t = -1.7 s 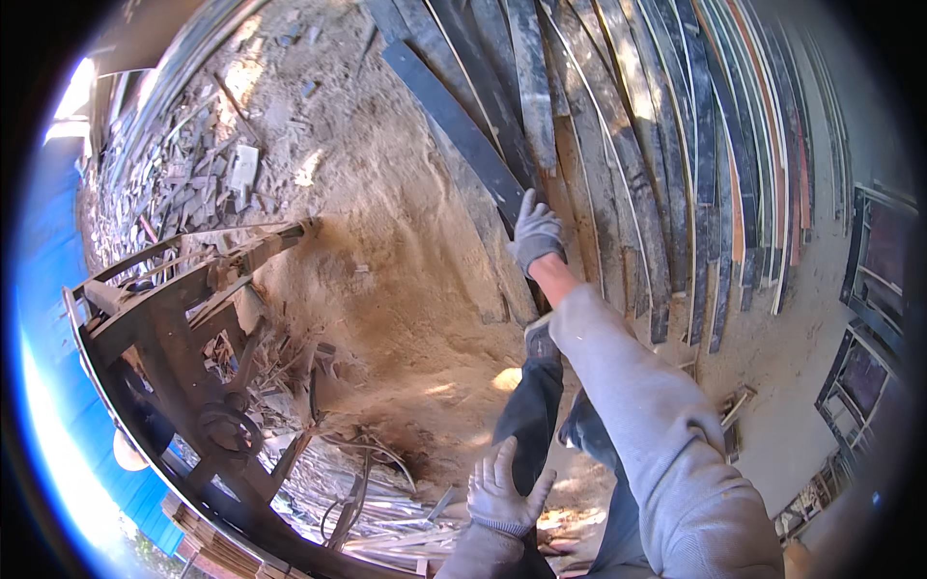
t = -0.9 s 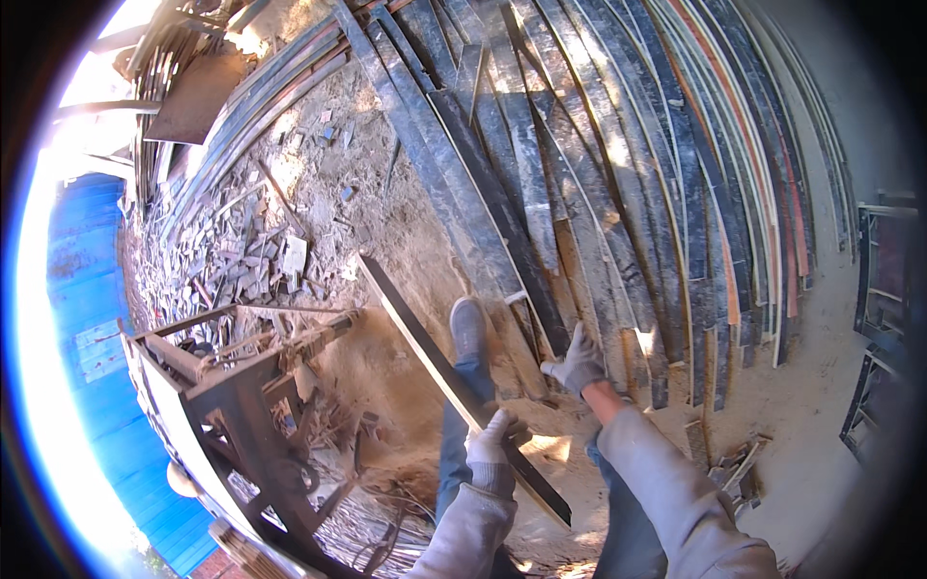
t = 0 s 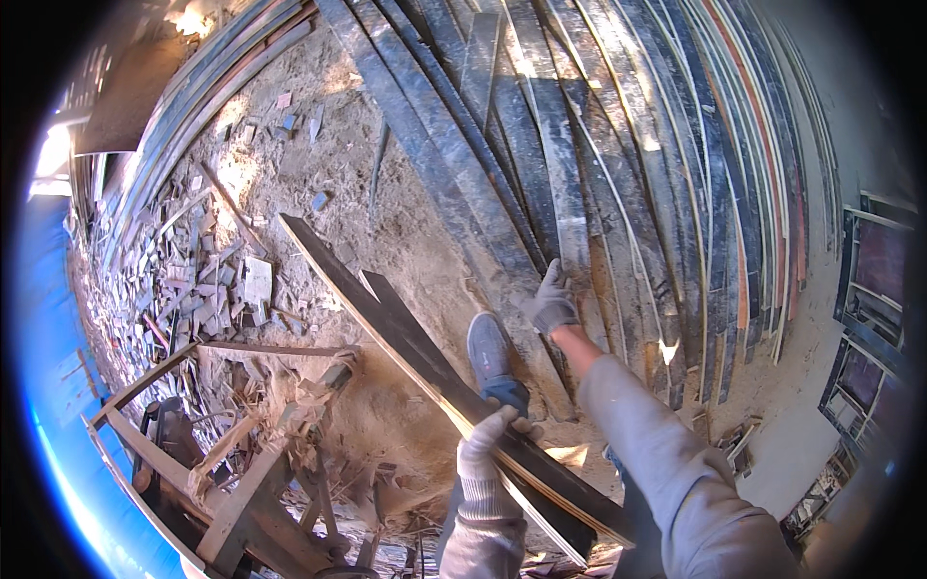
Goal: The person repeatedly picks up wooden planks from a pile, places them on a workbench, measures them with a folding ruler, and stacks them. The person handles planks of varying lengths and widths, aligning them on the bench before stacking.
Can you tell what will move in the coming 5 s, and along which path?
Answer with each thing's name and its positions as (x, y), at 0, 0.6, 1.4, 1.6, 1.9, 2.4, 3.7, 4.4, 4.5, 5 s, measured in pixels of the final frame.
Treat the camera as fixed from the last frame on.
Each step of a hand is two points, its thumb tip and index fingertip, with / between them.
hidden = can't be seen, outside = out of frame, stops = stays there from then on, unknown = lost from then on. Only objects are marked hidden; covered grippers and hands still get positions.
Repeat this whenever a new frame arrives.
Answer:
bundle of dark plywood strips: (435, 379) (396, 365) (368, 347) (354, 351) (344, 336) (348, 302) (386, 308) (362, 289) (367, 295) (417, 339)
short dark plywood strip: (479, 72) (479, 72) (479, 72) (479, 72) (479, 72) (471, 80) (474, 113) (482, 92) (482, 88) (570, 245)
long dark plank with faded print: (413, 145) (407, 179) (369, 185) (365, 166) stops
long blue-black plank: (456, 123) (456, 123) (427, 178) (411, 167) stops
left hand: (494, 417)/(504, 415) (462, 411)/(473, 407) (441, 402)/(452, 397) (418, 402)/(434, 398) (411, 396)/(422, 384) (456, 410)/(443, 391) (471, 398)/(458, 385) (467, 399)/(447, 381) (468, 398)/(453, 385) (489, 401)/(475, 392)
right hand: (516, 294)/(556, 259) (453, 299)/(493, 262) (450, 292)/(489, 282) (463, 296)/(481, 282) (476, 170)/(516, 149) (454, 151)/(505, 134) (467, 224)/(463, 227) (451, 184)/(450, 172) (451, 180)/(450, 173) (557, 308)/(552, 302)

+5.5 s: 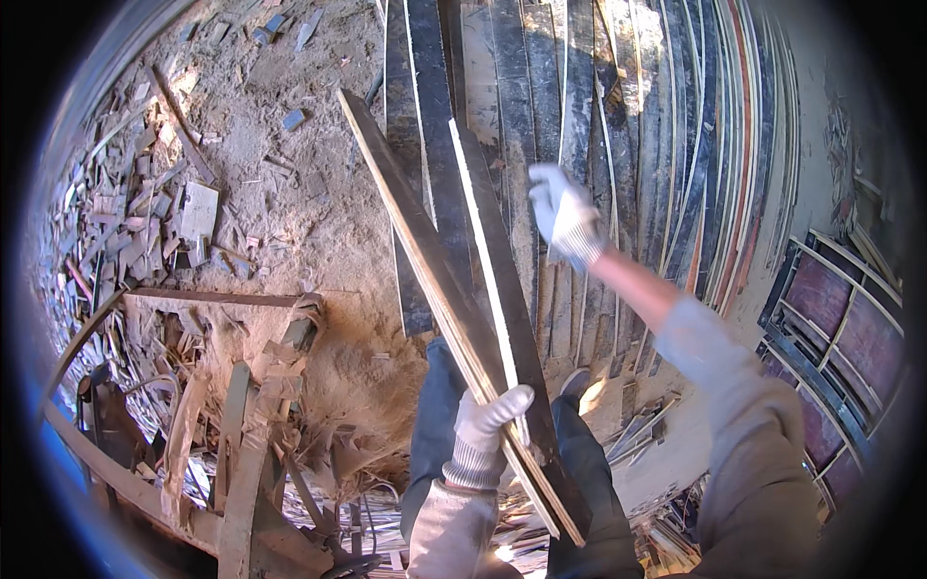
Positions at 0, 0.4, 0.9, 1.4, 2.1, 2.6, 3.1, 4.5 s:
bundle of dark plywood strips: (452, 318) (425, 303) (468, 335) (495, 330) (538, 271) (528, 289) (550, 318) outside
short dark plywood strip: (510, 311) (465, 289) (529, 347) (561, 348) hidden hidden hidden hidden
dusty dark plywood strip: (477, 80) (488, 84) (662, 375) hidden hidden hidden hidden hidden
long dusty gray plank: (622, 117) (622, 117) (622, 117) (622, 117) (622, 117) (622, 117) (626, 234) hidden
left hand: (524, 392)/(520, 377) (540, 426)/(522, 392) (511, 408)/(517, 407) (560, 420)/(537, 393) (582, 393)/(550, 354) (568, 394)/(541, 366) (581, 397)/(554, 371) outside
right hand: (525, 197)/(523, 189) (482, 156)/(505, 145) (647, 412)/(652, 400) (558, 246)/(579, 237) (575, 433)/(582, 422) (594, 292)/(628, 270) (535, 325)/(551, 304) outside

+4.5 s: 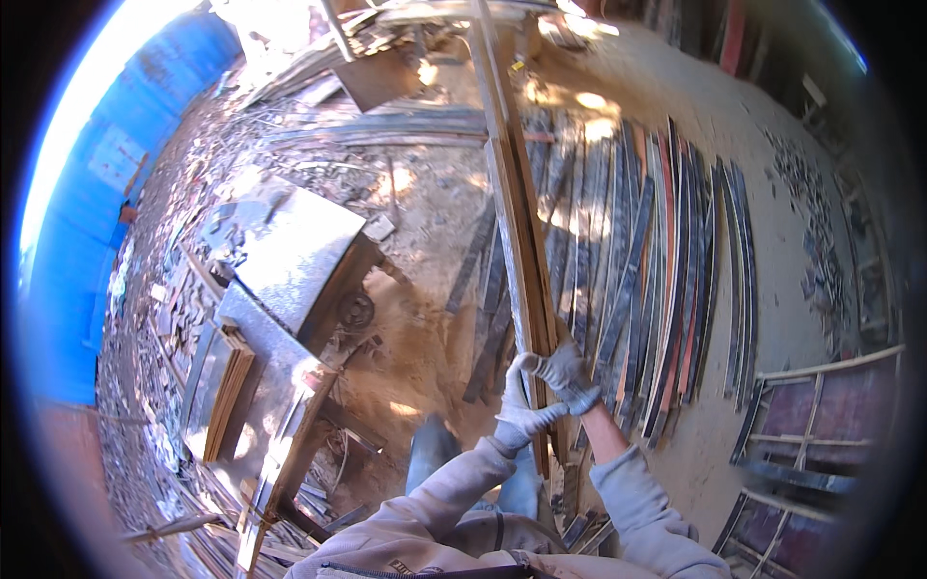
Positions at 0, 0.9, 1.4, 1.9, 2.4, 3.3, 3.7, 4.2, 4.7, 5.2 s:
bundle of dark plywood strips: (524, 261) (227, 428) (236, 461) (225, 437) (233, 443) (108, 456) (201, 433) (253, 414) (277, 430) (277, 432)
left hand: (568, 411)/(527, 356) (201, 442)/(213, 412) (194, 474)/(202, 433) (212, 479)/(212, 440) (182, 477)/(187, 439) unknown
right hand: (516, 360)/(539, 313) (327, 514)/(326, 446) (328, 513)/(316, 442) (350, 509)/(324, 436) (451, 505)/(422, 435) (271, 508)/(218, 409) (210, 434)/(204, 399) (278, 413)/(284, 413) (341, 338)/(332, 312) (334, 341)/(318, 319)

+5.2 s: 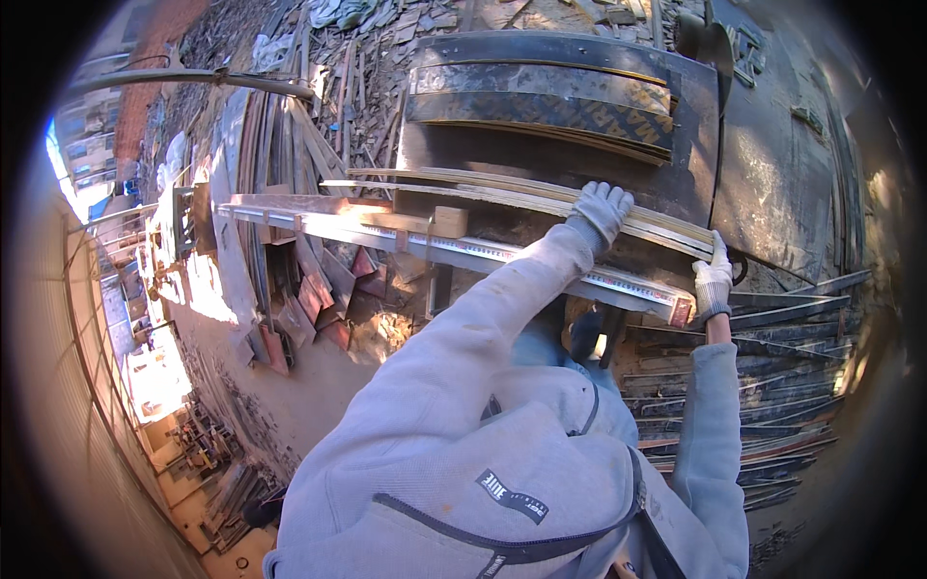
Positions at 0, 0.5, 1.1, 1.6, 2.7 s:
bundle of dark plywood strips: (543, 200) (563, 210) (592, 208) (583, 208) (581, 202)
left hand: (614, 219)/(625, 197) (594, 229)/(614, 186) (582, 214)/(607, 184) (591, 221)/(609, 196) (571, 213)/(588, 184)
right hand: (700, 264)/(716, 229) (687, 276)/(699, 245) (691, 263)/(703, 233) (678, 253)/(688, 223) (645, 221)/(655, 188)

